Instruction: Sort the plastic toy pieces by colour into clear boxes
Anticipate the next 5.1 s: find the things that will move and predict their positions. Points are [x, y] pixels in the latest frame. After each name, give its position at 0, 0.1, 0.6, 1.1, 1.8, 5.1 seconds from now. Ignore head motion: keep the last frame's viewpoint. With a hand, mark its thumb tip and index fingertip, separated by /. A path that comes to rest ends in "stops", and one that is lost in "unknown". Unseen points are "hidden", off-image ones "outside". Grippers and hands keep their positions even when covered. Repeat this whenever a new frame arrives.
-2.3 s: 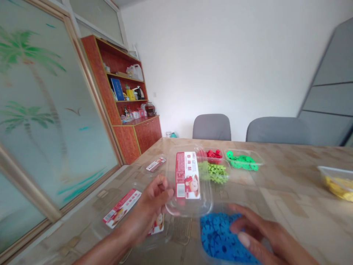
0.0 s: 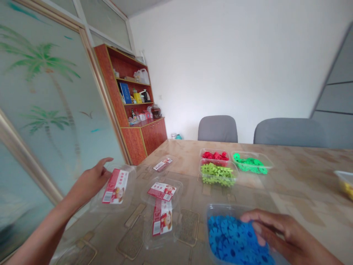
clear lid with red and white label: [115, 187] [151, 181] [228, 215] [247, 237] [243, 235] [243, 239]
clear box of blue toy pieces: [237, 238] [237, 238] [237, 238] [237, 238] [246, 249] [248, 257]
left hand: [113, 173]/[116, 161] [131, 174]/[126, 155] [206, 214]/[186, 181] [208, 230]/[197, 203] [213, 214]/[209, 211] outside/[238, 229]
right hand: [251, 225]/[240, 225] [253, 228]/[240, 223] [255, 217]/[239, 206] [257, 207]/[255, 217] [251, 205]/[251, 214] outside/[251, 228]

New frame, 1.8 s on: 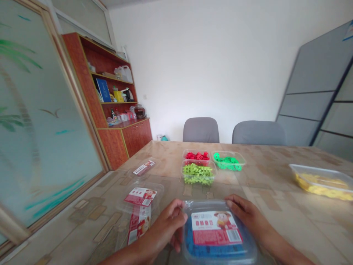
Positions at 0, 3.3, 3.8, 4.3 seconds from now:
clear box of blue toy pieces: [217, 243] [221, 250] [222, 249] [224, 244]
left hand: [191, 213]/[188, 211] outside/[214, 225] [206, 249]/[212, 224] [214, 257]/[218, 223]
right hand: [225, 200]/[226, 208] [250, 254]/[226, 222] unknown

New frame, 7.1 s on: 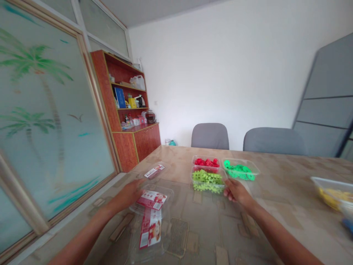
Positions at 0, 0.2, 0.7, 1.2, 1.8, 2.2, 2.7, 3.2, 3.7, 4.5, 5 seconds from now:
clear lid with red and white label: [152, 199] [152, 199] [152, 199] [157, 202] [202, 215] [224, 238] [220, 242] [220, 243] [217, 236] [200, 203] [203, 207]
clear box of lime green toy pieces: [208, 182] [208, 183] [216, 222] [212, 225] [222, 256] [222, 256] [222, 256] [222, 260] [217, 253] stops
left hand: [144, 190]/[148, 181] [142, 190]/[145, 183] [145, 185]/[147, 177] [146, 189]/[150, 181] [175, 189]/[176, 178] [195, 214]/[193, 200] [189, 224]/[190, 209] [192, 218]/[192, 222] [185, 215]/[185, 210] [180, 199]/[178, 192] [180, 201]/[179, 193]
right hand: [222, 178]/[224, 187] [223, 181]/[223, 188] [239, 212]/[237, 202] [223, 261]/[211, 201] [237, 201]/[224, 201] [251, 206]/[246, 228] [236, 213]/[232, 220] [235, 212]/[230, 223] [245, 205]/[235, 210] [223, 242]/[226, 252] [224, 253]/outside

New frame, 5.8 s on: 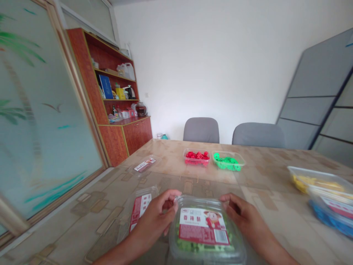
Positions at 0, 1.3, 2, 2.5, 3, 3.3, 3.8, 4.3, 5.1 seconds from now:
clear lid with red and white label: [205, 227] [206, 225] [208, 228] [209, 228] [210, 230] [209, 230] [209, 227] [206, 220] [268, 175]
clear box of lime green toy pieces: [206, 240] [206, 239] [210, 242] [213, 242] [214, 245] [213, 247] [213, 243] [208, 236] [266, 184]
left hand: [180, 203]/[182, 197] [180, 201]/[178, 209] [184, 211]/[180, 212] [200, 255]/[205, 213] outside/[211, 218] outside/[210, 222] [200, 252]/[212, 224] [202, 256]/[206, 214] [200, 234]/[211, 208]

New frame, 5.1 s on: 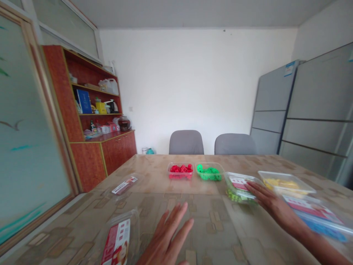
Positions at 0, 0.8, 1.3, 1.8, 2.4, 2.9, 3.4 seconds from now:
clear box of lime green toy pieces: [242, 191] [248, 189] [246, 187] [249, 187] stops
clear box of bright green toy pieces: [209, 172] [209, 172] [209, 172] [209, 172] [209, 172] [208, 172] [208, 179]
left hand: [183, 257]/[192, 224] [184, 263]/[196, 235] [171, 261]/[188, 235] [154, 226]/[165, 208] [151, 216]/[159, 200] [151, 214]/[159, 198] [201, 204]/[200, 179]
right hand: [253, 199]/[244, 186] [260, 194]/[250, 183] [247, 193]/[240, 182] [220, 191]/[211, 183] [216, 179]/[209, 176] [213, 177]/[207, 174] [210, 184]/[209, 187]

